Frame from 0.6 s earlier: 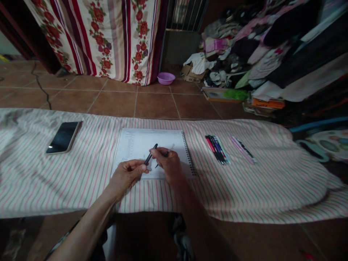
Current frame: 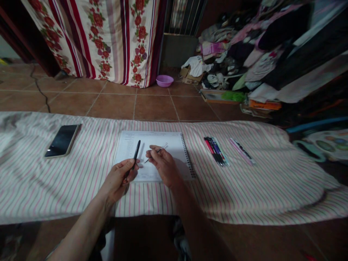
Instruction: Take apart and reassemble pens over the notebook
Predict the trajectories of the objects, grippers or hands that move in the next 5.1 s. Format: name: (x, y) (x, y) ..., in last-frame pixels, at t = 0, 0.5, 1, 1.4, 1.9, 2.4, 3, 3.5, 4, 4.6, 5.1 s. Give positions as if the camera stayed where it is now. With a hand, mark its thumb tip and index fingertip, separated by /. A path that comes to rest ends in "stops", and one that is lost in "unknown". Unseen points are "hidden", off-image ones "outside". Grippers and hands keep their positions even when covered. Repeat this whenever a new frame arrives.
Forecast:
black pen barrel: (136, 154) (132, 151) (137, 152) (136, 153) (128, 152) (127, 152) (129, 153) (128, 153) (128, 152) (131, 154) (128, 153)
black ink refill: (156, 154) (157, 148) (153, 149) (152, 149) (153, 146) (149, 152) (150, 154) (149, 155) (148, 156) (145, 156) (142, 154)
left hand: (137, 160)/(140, 163) (135, 156)/(136, 159) (140, 157)/(138, 160) (139, 157)/(137, 155) (131, 154)/(134, 155) (128, 154)/(129, 155) (130, 154)/(131, 155) (131, 154)/(130, 156) (132, 154)/(132, 156) (134, 155)/(132, 157) (131, 155)/(130, 154)
right hand: (152, 150)/(149, 148) (156, 147)/(153, 147) (153, 147)/(149, 146) (152, 149)/(151, 146) (159, 147)/(158, 145) (158, 151)/(152, 150) (153, 153)/(147, 153) (150, 153)/(145, 153) (149, 155)/(145, 153) (142, 158)/(142, 150) (152, 154)/(147, 149)

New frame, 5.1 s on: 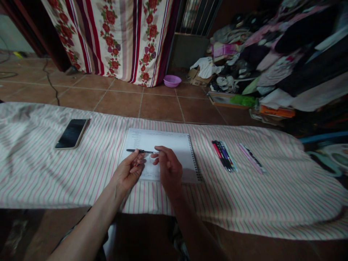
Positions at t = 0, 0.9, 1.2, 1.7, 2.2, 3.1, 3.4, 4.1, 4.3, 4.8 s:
black ink refill: (150, 152) (151, 152) (150, 153) (150, 153) (150, 153) (150, 153) (150, 152) (150, 154) (150, 153) (157, 149)
right hand: (161, 154)/(156, 148) (157, 154)/(156, 150) (155, 155)/(156, 154) (153, 155)/(154, 155) (152, 155)/(154, 156) (152, 155)/(150, 155) (152, 155)/(149, 155) (150, 156)/(152, 156) (153, 156)/(155, 156) (175, 150)/(175, 147)

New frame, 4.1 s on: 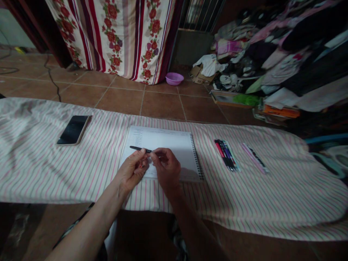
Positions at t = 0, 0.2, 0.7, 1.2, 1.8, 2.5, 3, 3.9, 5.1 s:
black pen barrel: (140, 149) (140, 149) (134, 149) (135, 147) (139, 148) (143, 152) (140, 153) (141, 158) (140, 155)
black ink refill: (153, 152) (153, 151) (160, 147) (174, 140) (173, 142) (169, 146) (166, 145) (166, 144) (169, 139)
left hand: (145, 151)/(142, 154) (143, 150)/(143, 152) (135, 149)/(136, 151) (132, 148)/(134, 148) (144, 153)/(142, 155) (143, 157)/(145, 159) (142, 159)/(144, 157) (140, 160)/(145, 153) (147, 156)/(148, 151)
right hand: (153, 154)/(154, 154) (156, 154)/(157, 154) (178, 148)/(178, 146) (190, 144)/(190, 145) (189, 145)/(189, 146) (185, 147)/(186, 148) (182, 147)/(183, 147) (181, 146)/(182, 145) (184, 143)/(186, 141)

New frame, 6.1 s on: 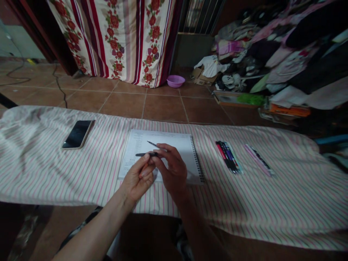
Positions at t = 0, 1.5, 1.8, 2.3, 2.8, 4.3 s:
black pen barrel: (146, 154) (134, 151) (140, 158) (138, 158) (136, 157) (128, 153)
black ink refill: (158, 146) (172, 147) (171, 148) (167, 148) (166, 149) (161, 175)
left hand: (148, 156)/(148, 158) (142, 159)/(143, 159) (141, 162)/(143, 162) (139, 163)/(140, 164) (139, 161)/(140, 162) (139, 159)/(136, 164)
right hand: (157, 159)/(154, 152) (180, 155)/(176, 147) (179, 154)/(175, 147) (175, 154)/(171, 147) (173, 155)/(170, 147) (163, 155)/(160, 154)

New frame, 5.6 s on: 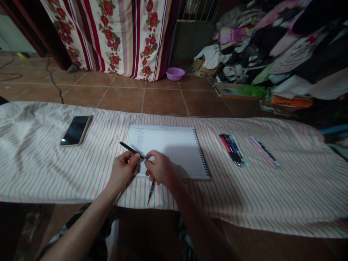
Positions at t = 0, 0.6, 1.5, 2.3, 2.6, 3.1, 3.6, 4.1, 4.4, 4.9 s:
black pen barrel: (130, 149) (126, 146) (134, 146) (140, 149) (139, 149) (138, 143) stops
black ink refill: (152, 188) (153, 190) (164, 186) (166, 182) (166, 182) (165, 183) (165, 183) (163, 182) (162, 183) (159, 188)
silver pen section: (145, 159) (143, 158) (153, 156) (156, 150) (156, 150) (154, 151) (154, 150) (153, 150) (152, 150) (146, 153)
left hand: (141, 154)/(139, 160) (138, 150)/(134, 158) (141, 152)/(136, 160) (134, 150)/(137, 148) (133, 151)/(138, 146) (129, 151)/(134, 140) (131, 151)/(132, 140) (128, 152)/(132, 145) (130, 150)/(132, 147) (150, 154)/(149, 153)
right hand: (146, 163)/(144, 160) (146, 164)/(145, 161) (157, 162)/(157, 160) (159, 155)/(160, 156) (159, 155)/(160, 156) (157, 156)/(159, 157) (157, 156)/(158, 157) (156, 155)/(157, 157) (155, 155)/(156, 157) (150, 157)/(151, 159)

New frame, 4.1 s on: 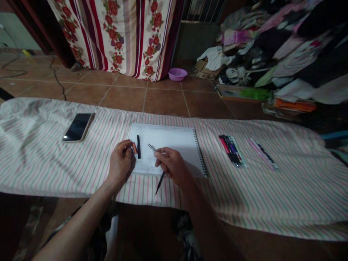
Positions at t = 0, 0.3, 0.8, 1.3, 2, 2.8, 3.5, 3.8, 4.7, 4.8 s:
black ink refill: (162, 179) (160, 180) (157, 184) (159, 150) (160, 149) (158, 148) (155, 147) (155, 147) (152, 150) (152, 150)
silver pen section: (152, 148) (152, 148) (146, 150) (138, 146) (140, 146) stops
left hand: (129, 149)/(132, 143) (130, 147)/(133, 144) (150, 151)/(149, 151) (139, 147)/(140, 147) (139, 149)/(141, 146) (141, 149)/(141, 146) (141, 148)/(142, 146) (141, 148)/(141, 146) (144, 148)/(145, 147) (144, 148)/(145, 148)
right hand: (155, 153)/(156, 155) (154, 153)/(155, 155) (149, 154)/(150, 157) (172, 143)/(170, 140) (173, 144)/(172, 138) (174, 144)/(172, 138) (169, 145)/(169, 138) (167, 145)/(167, 138) (157, 152)/(152, 148) (156, 153)/(152, 148)

